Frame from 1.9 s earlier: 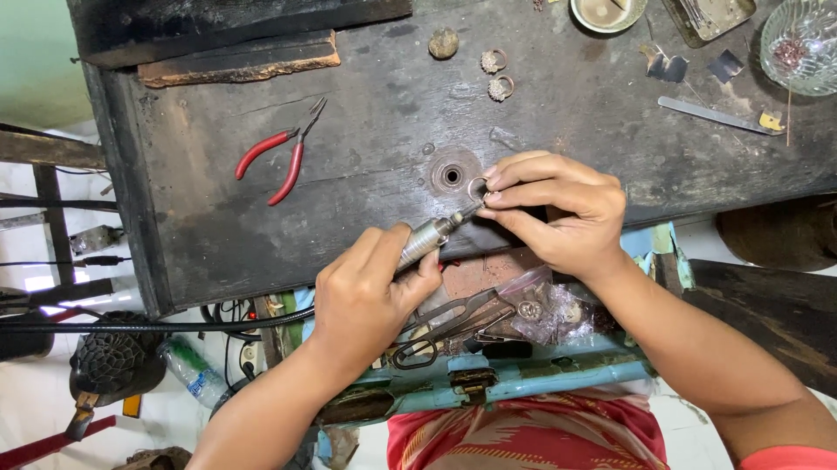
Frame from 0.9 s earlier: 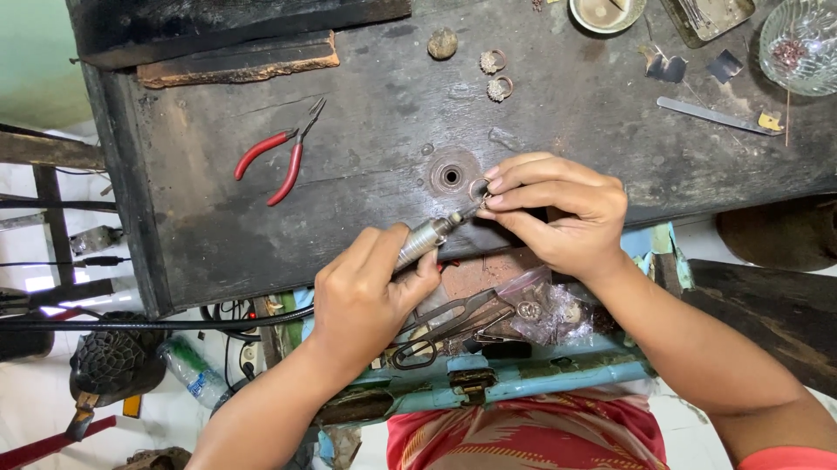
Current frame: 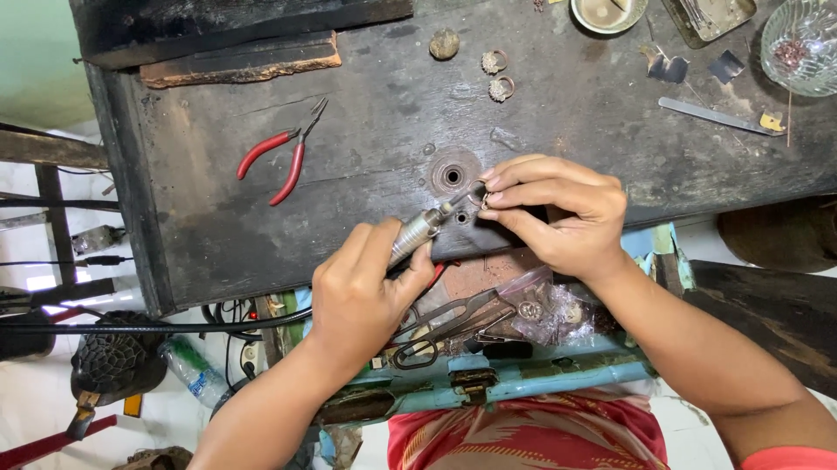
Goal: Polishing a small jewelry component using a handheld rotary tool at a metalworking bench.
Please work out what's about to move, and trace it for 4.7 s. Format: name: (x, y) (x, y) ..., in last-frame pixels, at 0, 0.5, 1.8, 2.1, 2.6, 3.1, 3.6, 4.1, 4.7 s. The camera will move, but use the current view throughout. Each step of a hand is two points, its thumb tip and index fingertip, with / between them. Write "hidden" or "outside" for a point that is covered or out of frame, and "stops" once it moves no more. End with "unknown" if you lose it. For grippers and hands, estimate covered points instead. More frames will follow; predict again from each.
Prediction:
silver rotary tool handpiece: (413, 235) (419, 238) (416, 239) (423, 243) (417, 240) (421, 235) (427, 235) (434, 240) (435, 238)
left hand: (424, 245)/(404, 234) (429, 247)/(410, 234) (429, 248)/(407, 237) (434, 251)/(412, 240) (429, 249)/(407, 238) (429, 247)/(410, 234) (435, 248)/(416, 233) (442, 253)/(424, 236) (444, 253)/(424, 233)

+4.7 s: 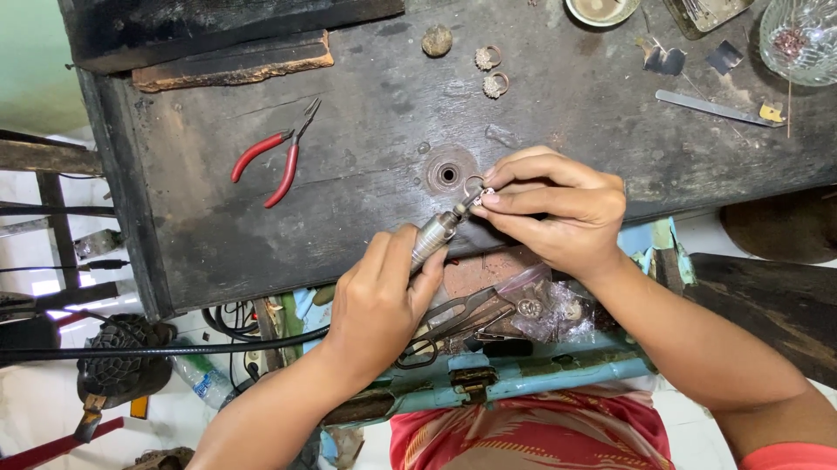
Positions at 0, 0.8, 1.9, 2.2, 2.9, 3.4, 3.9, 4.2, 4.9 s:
silver rotary tool handpiece: (430, 238) (426, 234) (410, 229) (428, 239) (428, 242) (422, 237) stops
left hand: (440, 252)/(419, 233) (437, 250)/(416, 230) (420, 240)/(400, 226) (435, 252)/(416, 233) (435, 256)/(416, 236) (432, 250)/(412, 232) stops
right hand: (476, 201)/(487, 204) (473, 201)/(486, 208) (484, 191)/(491, 183) (476, 199)/(489, 190) stops

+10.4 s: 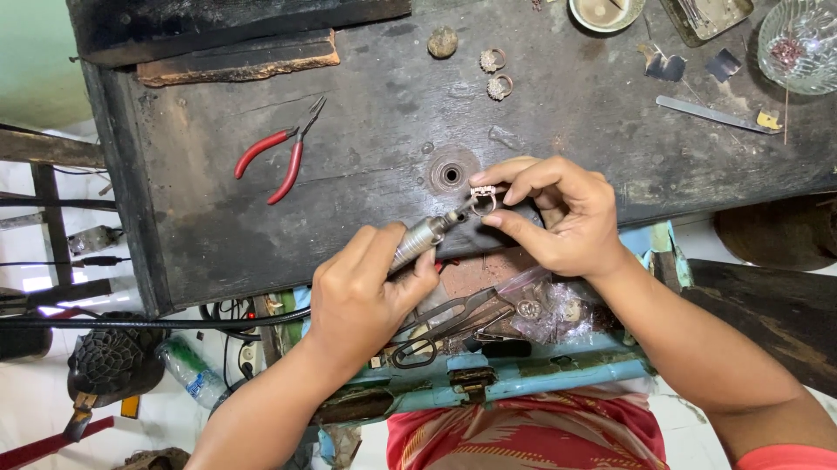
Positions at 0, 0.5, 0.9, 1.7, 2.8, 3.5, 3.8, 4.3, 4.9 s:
right hand: (485, 215)/(511, 205) (484, 215)/(509, 189) (482, 212)/(504, 197) (482, 215)/(497, 194) (480, 217)/(492, 198) (476, 216)/(488, 199) (476, 218)/(487, 202) (478, 219)/(494, 206) (478, 214)/(497, 212)

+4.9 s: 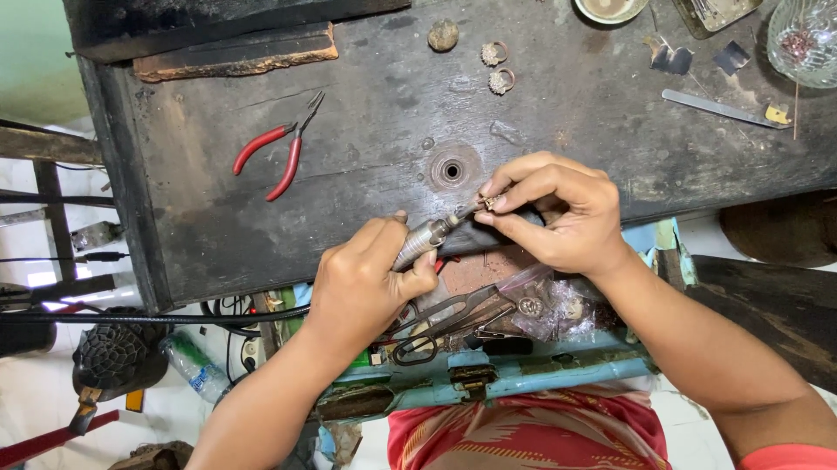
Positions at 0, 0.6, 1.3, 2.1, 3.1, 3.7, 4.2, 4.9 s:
silver rotary tool handpiece: (415, 244) (405, 233) (421, 210) (442, 205) (449, 208) stops
ornate metal ring: (485, 202) (496, 199) (527, 152) (514, 153) stops
left hand: (434, 252)/(405, 248) (423, 241)/(397, 243) (420, 230)/(420, 202) (438, 228)/(436, 191) (448, 231)/(444, 201) stops
right hand: (478, 212)/(498, 210) (485, 207)/(516, 199) (527, 169)/(558, 126) (511, 162)/(528, 152) (509, 161)/(522, 161) stops

